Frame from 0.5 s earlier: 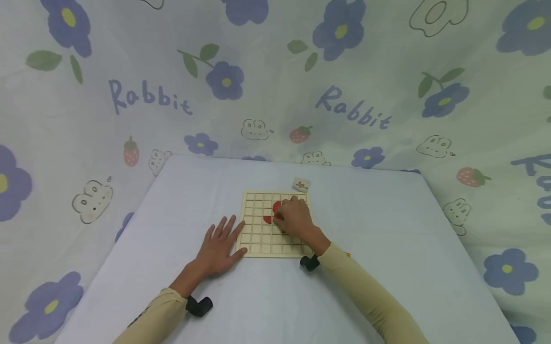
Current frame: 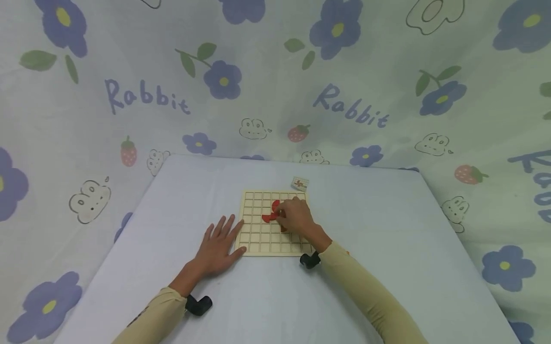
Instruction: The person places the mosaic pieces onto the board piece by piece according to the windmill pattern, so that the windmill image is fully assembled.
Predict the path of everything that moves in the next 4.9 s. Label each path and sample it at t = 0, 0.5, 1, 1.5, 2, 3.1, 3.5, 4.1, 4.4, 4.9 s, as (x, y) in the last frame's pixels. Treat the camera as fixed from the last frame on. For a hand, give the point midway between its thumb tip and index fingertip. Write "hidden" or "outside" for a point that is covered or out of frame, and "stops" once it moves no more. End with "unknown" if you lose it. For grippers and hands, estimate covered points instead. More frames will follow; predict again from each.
green square tile: hidden hidden hidden (319, 242) (320, 242) (310, 236) (284, 228) (275, 229) stops
right hand: (269, 217) (269, 218) (267, 220) (288, 217) (313, 236) (305, 236) (278, 227) (269, 230) (269, 233) (280, 235)

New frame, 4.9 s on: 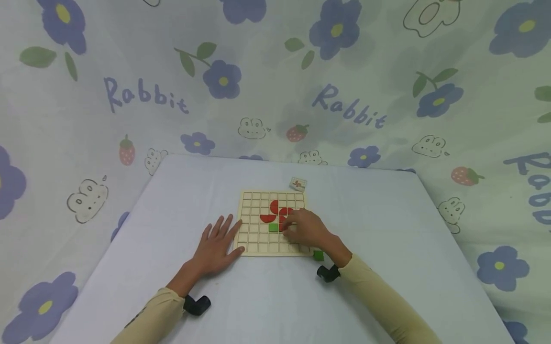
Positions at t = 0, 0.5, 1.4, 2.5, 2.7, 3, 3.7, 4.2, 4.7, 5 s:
orange square tile: (341, 255) (341, 255) (329, 244) (274, 238) stops
right hand: (278, 235) (311, 245) (322, 249) (266, 243) (267, 244) (267, 244) (287, 250) (302, 254) (311, 256) (313, 256)

